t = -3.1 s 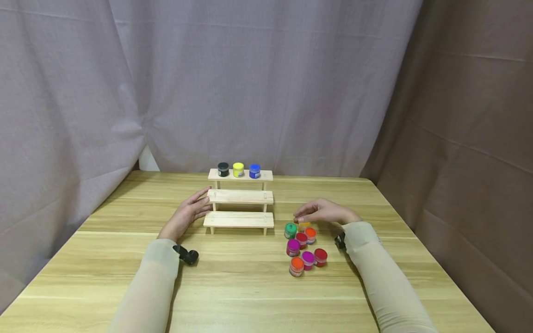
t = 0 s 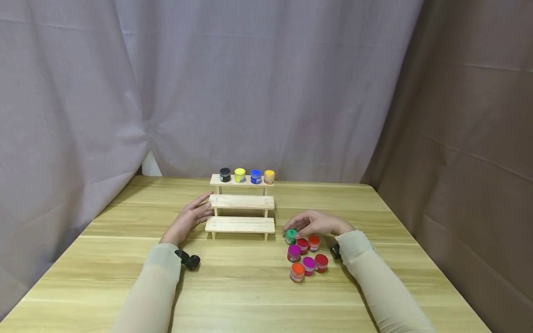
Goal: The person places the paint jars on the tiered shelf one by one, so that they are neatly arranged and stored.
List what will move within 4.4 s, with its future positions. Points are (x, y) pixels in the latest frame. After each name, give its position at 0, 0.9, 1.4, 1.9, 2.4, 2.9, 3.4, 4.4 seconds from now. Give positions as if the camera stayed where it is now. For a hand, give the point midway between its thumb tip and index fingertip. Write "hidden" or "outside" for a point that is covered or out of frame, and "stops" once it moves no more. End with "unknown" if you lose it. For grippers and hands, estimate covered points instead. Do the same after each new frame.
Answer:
green paint jar: (291, 237) (288, 235) (287, 235) (288, 232) (288, 228) (289, 224) (283, 215) (239, 202)
right hand: (298, 233) (296, 233) (295, 233) (295, 230) (296, 225) (297, 221) (291, 213) (247, 201)

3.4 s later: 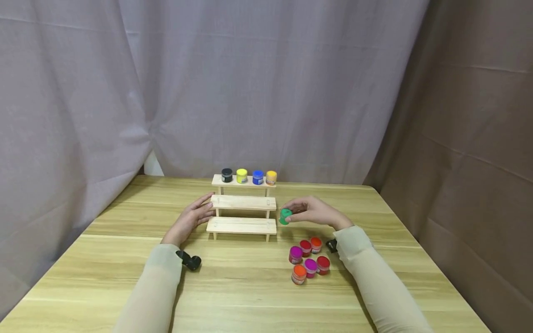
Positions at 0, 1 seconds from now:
green paint jar: (285, 216) (240, 203)
right hand: (293, 214) (249, 202)

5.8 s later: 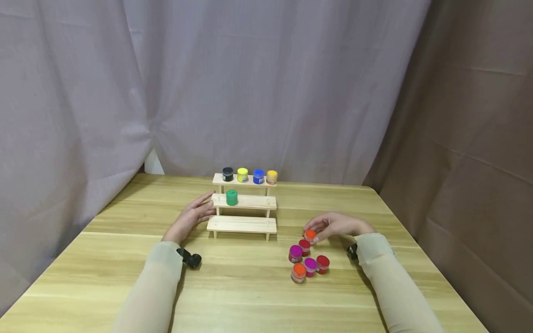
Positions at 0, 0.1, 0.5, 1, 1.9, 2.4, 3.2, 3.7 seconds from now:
orange paint jar: (310, 237) (310, 237) (307, 235) (307, 234) (303, 229) (302, 227) (278, 207) (255, 201)
right hand: (318, 235) (317, 236) (315, 235) (313, 232) (310, 227) (309, 227) (286, 207) (263, 201)

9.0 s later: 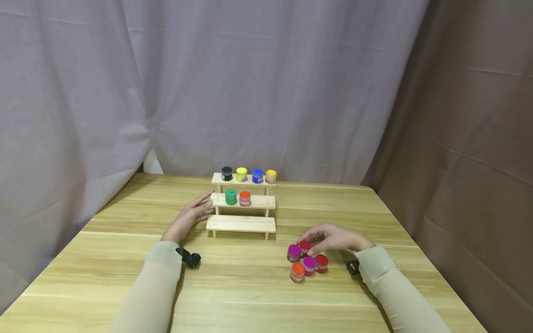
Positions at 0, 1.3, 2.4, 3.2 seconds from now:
red paint jar: (305, 248) (301, 233) (278, 202) (262, 200)
right hand: (312, 247) (309, 231) (286, 202) (270, 199)

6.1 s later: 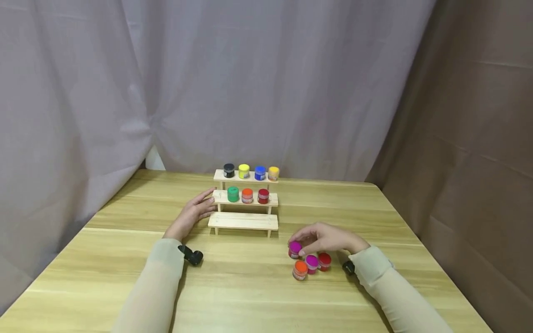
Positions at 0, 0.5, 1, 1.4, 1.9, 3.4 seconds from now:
magenta paint jar: (295, 249) (296, 249) (296, 248) (297, 246) (297, 242) (277, 197)
right hand: (303, 248) (304, 247) (304, 246) (304, 244) (306, 238) (286, 194)

